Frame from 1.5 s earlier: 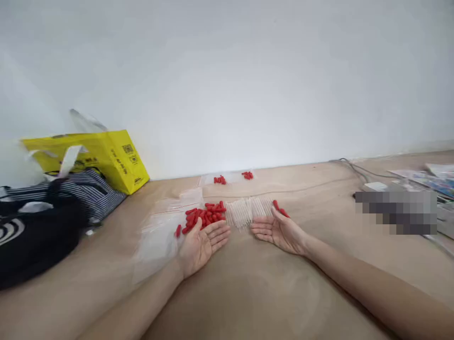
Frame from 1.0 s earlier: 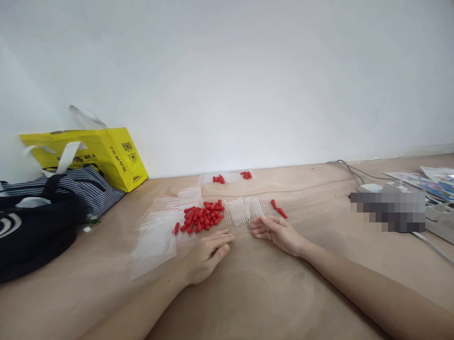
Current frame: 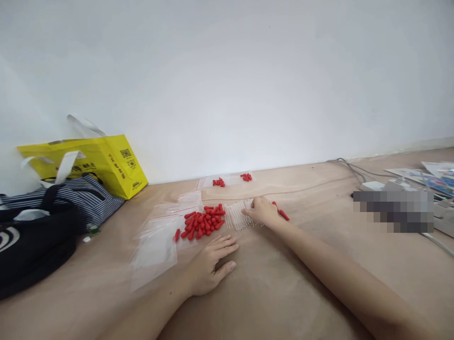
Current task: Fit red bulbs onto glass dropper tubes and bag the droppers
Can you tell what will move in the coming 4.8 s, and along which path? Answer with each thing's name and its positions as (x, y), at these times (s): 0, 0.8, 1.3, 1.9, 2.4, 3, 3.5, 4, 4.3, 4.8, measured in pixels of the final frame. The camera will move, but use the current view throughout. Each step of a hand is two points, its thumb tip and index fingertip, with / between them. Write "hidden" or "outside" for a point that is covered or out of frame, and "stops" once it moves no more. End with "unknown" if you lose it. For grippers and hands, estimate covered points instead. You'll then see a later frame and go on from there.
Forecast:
red rubber bulb: (284, 215) (284, 215) (282, 210) (280, 207) (257, 223) (254, 229) (255, 227) (258, 232) stops
clear glass dropper tube: hidden (233, 233) (232, 227) (239, 227) (240, 227) (240, 228) (242, 230) (243, 233) stops
right hand: (244, 211)/(253, 209) (246, 210)/(249, 218) (270, 207)/(273, 209) (277, 210)/(278, 210) (256, 229)/(260, 223) (255, 232)/(257, 228) (251, 232)/(252, 233) (251, 236)/(250, 235) (249, 235)/(246, 235) (247, 237)/(245, 236)

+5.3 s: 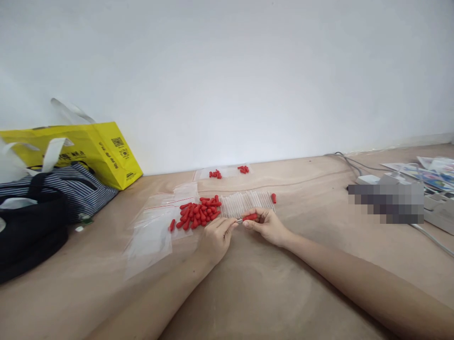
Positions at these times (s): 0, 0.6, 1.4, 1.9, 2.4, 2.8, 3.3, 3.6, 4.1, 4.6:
red rubber bulb: (250, 217) (280, 182) (272, 192) stops
red rubber bulb: (274, 198) (274, 198) (274, 198) (275, 202) (258, 208) (253, 231) (252, 228) (252, 227) stops
clear glass dropper tube: (237, 221) (286, 200) (279, 203) (284, 204) (290, 206) (296, 208) stops
left hand: (235, 224)/(238, 223) (235, 225)/(237, 227) (235, 225)/(228, 223) (233, 222)/(232, 220) (227, 220)/(230, 219) (241, 217)/(233, 213) (242, 217)/(241, 215) (237, 197)/(229, 197) (237, 197)/(230, 195) (227, 202)/(228, 207)
right hand: (243, 225)/(242, 217) (274, 185)/(276, 189) (272, 197)/(270, 194) (270, 193)/(271, 194) (260, 203)/(262, 201) (254, 233)/(251, 229) (252, 232)/(246, 228) (252, 232)/(246, 228) (253, 231)/(246, 228) (254, 226)/(249, 228)

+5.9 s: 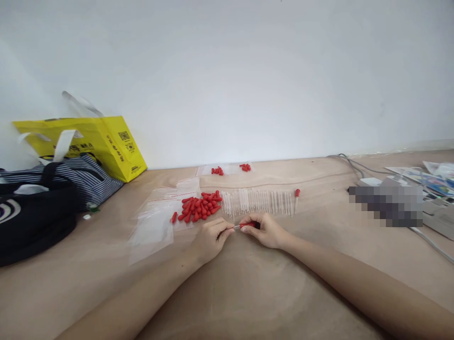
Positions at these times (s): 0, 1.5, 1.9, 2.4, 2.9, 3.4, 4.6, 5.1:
red rubber bulb: (246, 225) (243, 228) (242, 229) (245, 226) (245, 227) (246, 223) (293, 170) (303, 187)
clear glass dropper tube: (233, 228) (234, 228) (234, 228) (235, 226) (234, 227) (234, 226) (287, 189) (301, 202)
right hand: (243, 230)/(241, 230) (245, 230)/(238, 227) (243, 230)/(236, 229) (246, 228)/(242, 225) (244, 230)/(242, 229) (242, 230)/(240, 227) (290, 178)/(290, 179) (297, 193)/(300, 198)

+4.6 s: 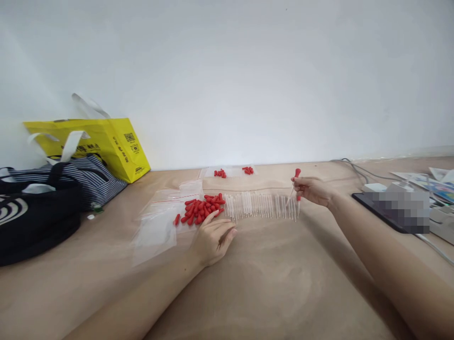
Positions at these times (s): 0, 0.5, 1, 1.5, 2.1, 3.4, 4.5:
red rubber bulb: (297, 174) (306, 191) (293, 194) (280, 192) (282, 191) (321, 206) (281, 192)
clear glass dropper tube: (291, 193) (305, 206) (295, 207) (289, 205) (291, 204) (306, 211) (288, 204)
left hand: (234, 232)/(238, 230) (234, 232)/(236, 233) (234, 231)/(235, 234) (234, 231)/(234, 236) (233, 230)/(233, 234) (224, 224)/(221, 228) (221, 204)/(224, 201)
right hand: (294, 181)/(294, 183) (301, 197)/(303, 202) (286, 200)/(287, 201) (280, 196)/(279, 197) (282, 195)/(286, 196) (309, 198)/(311, 204) (282, 190)/(286, 200)

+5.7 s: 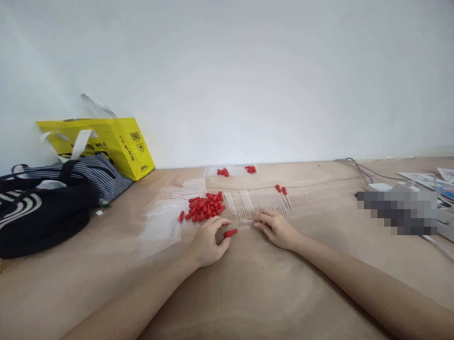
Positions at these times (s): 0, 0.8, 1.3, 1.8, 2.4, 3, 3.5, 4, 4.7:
red rubber bulb: (231, 232) (231, 227) (235, 225) (238, 227) (239, 230) (237, 227) (237, 229) (235, 224) (237, 224)
left hand: (227, 237)/(233, 226) (234, 230)/(236, 226) (236, 227)/(242, 226) (237, 228)/(243, 230) (238, 231)/(243, 236) (238, 230)/(239, 230) (239, 229)/(239, 232) (238, 229)/(236, 227) (235, 227)/(236, 220)
right hand: (257, 224)/(253, 226) (252, 231)/(246, 229) (257, 229)/(248, 227) (256, 231)/(249, 231) (252, 232)/(245, 234) (253, 226)/(251, 227) (252, 227)/(251, 230) (251, 224)/(250, 225) (253, 221)/(252, 223)

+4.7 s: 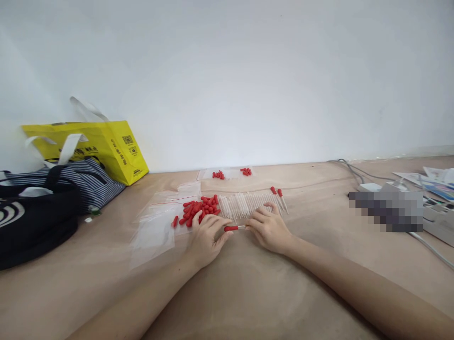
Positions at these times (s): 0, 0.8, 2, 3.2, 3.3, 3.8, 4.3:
red rubber bulb: (231, 229) (277, 192) stops
red rubber bulb: hidden hidden hidden (228, 235) (231, 234) (225, 225) (226, 227)
clear glass dropper tube: (244, 227) (283, 204) hidden (283, 205) stops
clear glass dropper tube: hidden hidden (275, 207) (245, 228) (244, 228) (243, 221) (238, 227)
left hand: (230, 231)/(231, 224) (228, 232)/(230, 228) (212, 212)/(210, 207) (228, 240)/(233, 231) (231, 236)/(234, 235) (225, 227)/(230, 224) (227, 226)/(231, 228)
right hand: (248, 225)/(248, 226) (282, 199)/(281, 196) (275, 202)/(277, 209) (249, 231)/(250, 229) (248, 230)/(249, 229) (250, 222)/(247, 222) (246, 231)/(240, 230)

